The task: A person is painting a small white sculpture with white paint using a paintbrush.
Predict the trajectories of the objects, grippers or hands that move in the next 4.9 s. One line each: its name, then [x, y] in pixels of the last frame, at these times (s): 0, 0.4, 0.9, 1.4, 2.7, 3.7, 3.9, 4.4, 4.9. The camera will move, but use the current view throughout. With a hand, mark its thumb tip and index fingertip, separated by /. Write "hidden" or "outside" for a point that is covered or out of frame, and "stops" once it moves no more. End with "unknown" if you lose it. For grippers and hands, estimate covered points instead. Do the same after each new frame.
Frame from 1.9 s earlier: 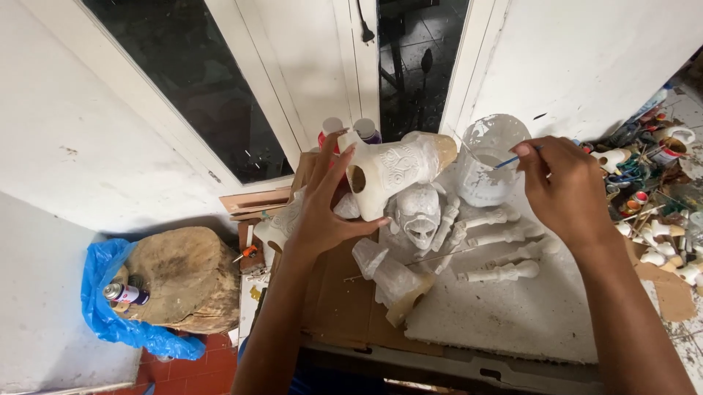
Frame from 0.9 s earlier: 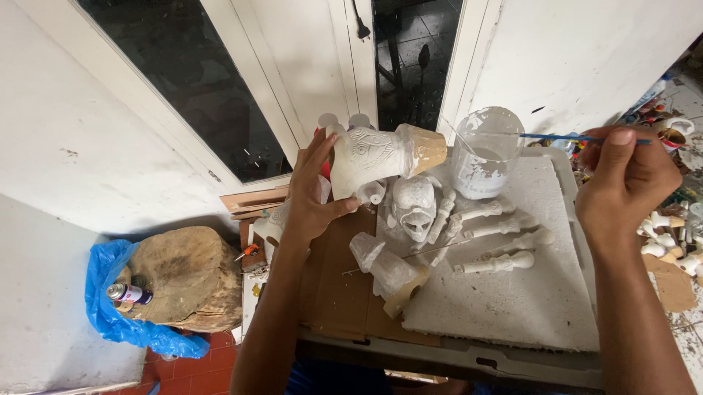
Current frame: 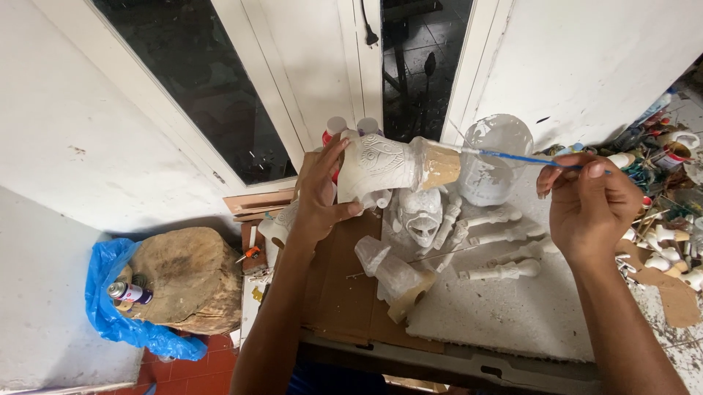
white carved wooden puppet torso: [394, 166] [393, 168] [392, 169] [390, 166] [382, 157] [383, 158] [384, 158] [384, 156] [380, 152]
blue-handled paintbrush: [516, 158] [515, 153] [512, 156] [504, 178] [495, 161] stops
left hand: [360, 204]/[344, 143] [350, 205]/[341, 143] [350, 202]/[342, 142] [349, 192]/[345, 140] [340, 169]/[341, 135] [339, 171]/[341, 135] [337, 171]/[339, 137] [335, 164]/[339, 136] [329, 162]/[333, 141]
right hand: [591, 165]/[560, 165] [599, 158]/[566, 160] [590, 158]/[558, 160] [582, 164]/[554, 171] [558, 168]/[534, 165] [562, 167]/[540, 169] [559, 167]/[531, 168] [565, 166]/[540, 163] [558, 168]/[531, 166]

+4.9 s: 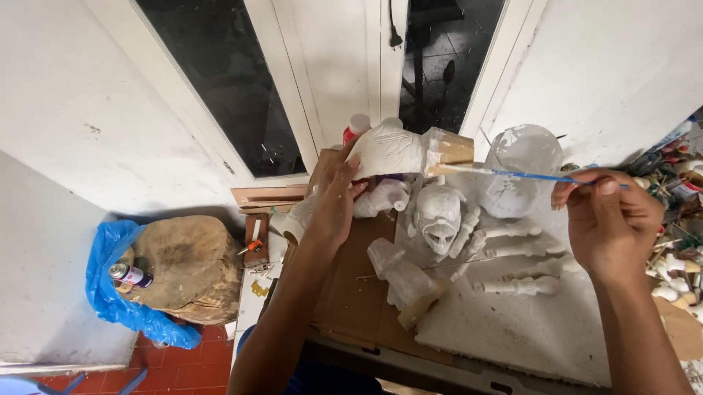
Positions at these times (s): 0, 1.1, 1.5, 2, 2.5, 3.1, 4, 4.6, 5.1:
blue-handled paintbrush: [529, 176] [517, 179] [516, 181] [522, 175] [519, 177] [520, 184] [516, 183] [527, 177] [578, 139]
left hand: [357, 158]/[359, 138] [348, 156]/[360, 150] [346, 154]/[357, 154] [346, 152]/[356, 149] [347, 153]/[360, 148] [346, 152]/[357, 145] [344, 152]/[355, 144] [346, 149]/[354, 152] [347, 150]/[361, 155]
right hand: [601, 184]/[569, 180] [575, 194]/[558, 182] [579, 194]/[555, 185] [585, 190]/[566, 182] [572, 194]/[551, 183] [569, 195]/[551, 188] [566, 196]/[548, 190] [579, 191]/[563, 189] [576, 172]/[568, 164]

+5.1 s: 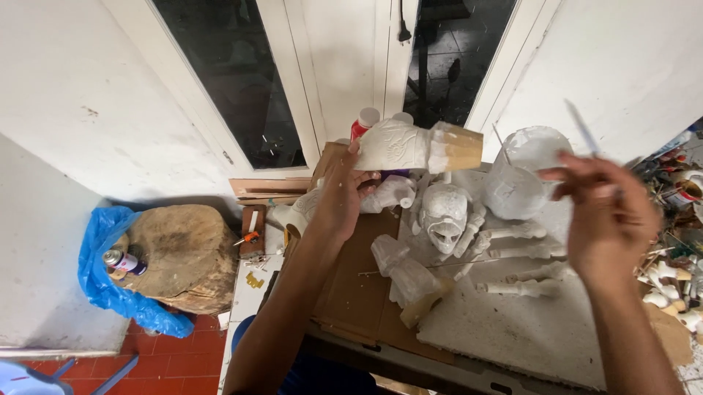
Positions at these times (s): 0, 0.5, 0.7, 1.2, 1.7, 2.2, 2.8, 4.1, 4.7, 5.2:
white carved wooden puppet torso: [416, 147] [415, 151] [419, 157] [427, 159] [459, 159] [456, 168] [450, 173] [438, 162] [446, 171] [444, 170]
blue-handled paintbrush: [590, 140] [562, 121] [574, 120] [572, 119] [603, 122] [582, 126] [572, 123] [584, 163] [606, 171] [588, 170]
left hand: [354, 143]/[366, 149] [352, 144]/[369, 150] [354, 146]/[372, 155] [361, 161]/[379, 185] [418, 224]/[398, 196] [418, 221]/[394, 177] [415, 227]/[400, 150] [421, 218]/[404, 148] [420, 228]/[408, 157] [416, 227]/[402, 152]
right hand: [585, 174]/[579, 165] [480, 191]/[505, 165] [484, 190]/[512, 165] [495, 184]/[519, 163] [542, 164]/[560, 149] [534, 173]/[552, 156] [526, 179]/[538, 164] [633, 148]/[597, 161] outside/[649, 178] [686, 180]/[631, 180]

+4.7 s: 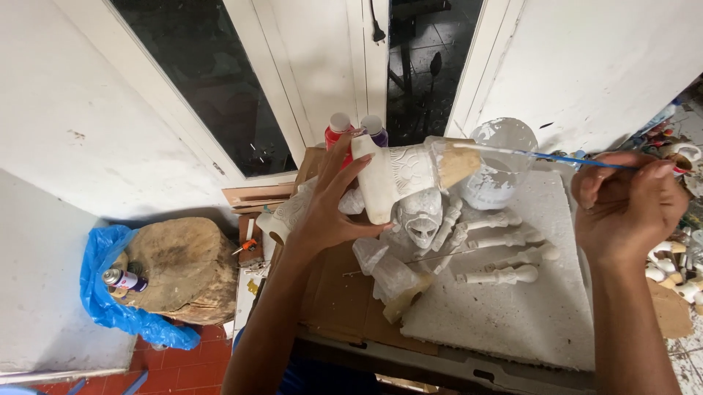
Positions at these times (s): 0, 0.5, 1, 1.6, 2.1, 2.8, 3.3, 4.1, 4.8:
white carved wooden puppet torso: [411, 170] [409, 169] [396, 165] [399, 168] [398, 169] [396, 167] [395, 170] [392, 174] [389, 172]
blue-handled paintbrush: [562, 159] [546, 160] [529, 163] [527, 160] [525, 166] [522, 161] [518, 182] [517, 190] [525, 190]
left hand: [393, 226]/[372, 160] [389, 226]/[365, 156] [378, 220]/[349, 143] [378, 221]/[350, 144] [376, 221]/[350, 143] [373, 220]/[344, 141] [371, 220]/[345, 140] [364, 218]/[338, 141] [356, 211]/[333, 138]
right hand: [657, 164]/[602, 163] [633, 164]/[586, 166] [611, 164]/[564, 169] [617, 162]/[572, 167] [607, 161]/[559, 171] [608, 164]/[561, 167] [600, 165]/[560, 182] [607, 178]/[564, 192] [617, 181]/[573, 194]

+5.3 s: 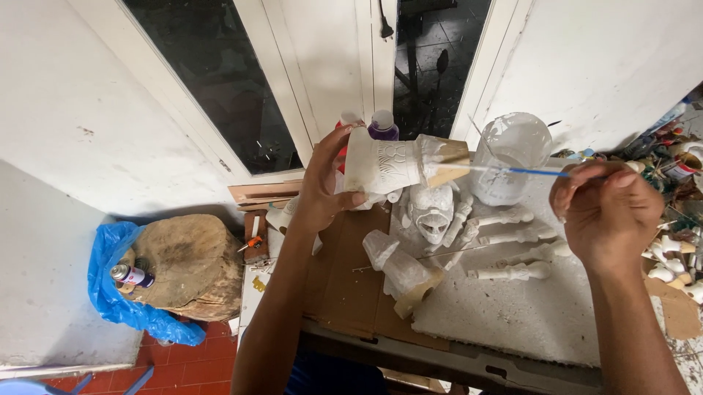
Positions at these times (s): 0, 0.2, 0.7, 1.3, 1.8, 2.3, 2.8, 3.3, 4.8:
white carved wooden puppet torso: [402, 163] [398, 162] [397, 160] [397, 158] [396, 153] [393, 151] [396, 157] stops
blue-handled paintbrush: [527, 171] [530, 175] [519, 183] [535, 176] [535, 150] [586, 134] [534, 152] [510, 157] [509, 161]
left hand: [366, 193]/[347, 128] [361, 192]/[347, 127] [357, 181]/[347, 128] [356, 175]/[348, 125] [358, 173]/[347, 127] [353, 170]/[344, 125] [355, 172]/[348, 128] [353, 172]/[348, 126] [338, 158]/[346, 139]
right hand: [616, 174]/[574, 178] [625, 173]/[578, 179] [610, 175]/[568, 186] [626, 168]/[585, 179] [546, 131]/[535, 134] [699, 115]/[648, 134] [643, 144]/[588, 149] [598, 148]/[556, 155] [598, 149]/[561, 157]

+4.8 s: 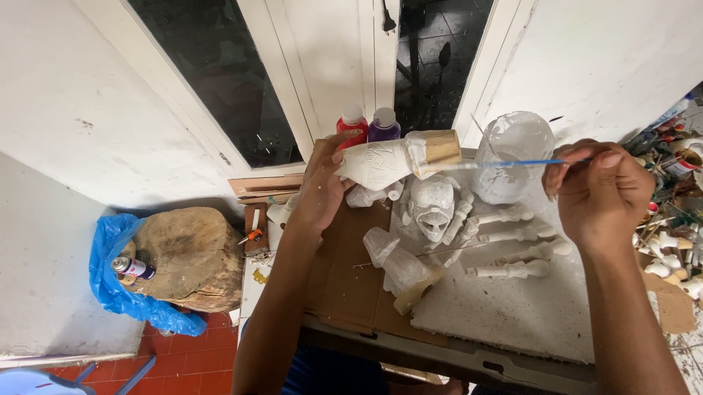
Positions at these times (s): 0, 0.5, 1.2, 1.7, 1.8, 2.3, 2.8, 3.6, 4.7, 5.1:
blue-handled paintbrush: [513, 163] [507, 163] [506, 165] [506, 164] [505, 172] [513, 156] [531, 170] [533, 167] [530, 152] [521, 165]
left hand: [342, 157]/[349, 137] [344, 153]/[354, 135] [342, 151]/[352, 135] [342, 151]/[352, 135] [340, 150]/[352, 133] [344, 159]/[353, 133] [344, 169]/[346, 130] [374, 203]/[354, 140] [350, 185]/[347, 128] [342, 163]/[345, 131]
right hand: [603, 154]/[566, 161] [593, 159]/[556, 161] [584, 160]/[549, 164] [586, 163]/[550, 164] [580, 164]/[547, 170] [598, 161]/[563, 159] [618, 159]/[576, 166] [618, 152]/[583, 160] [627, 148]/[591, 154] [607, 154]/[569, 164]

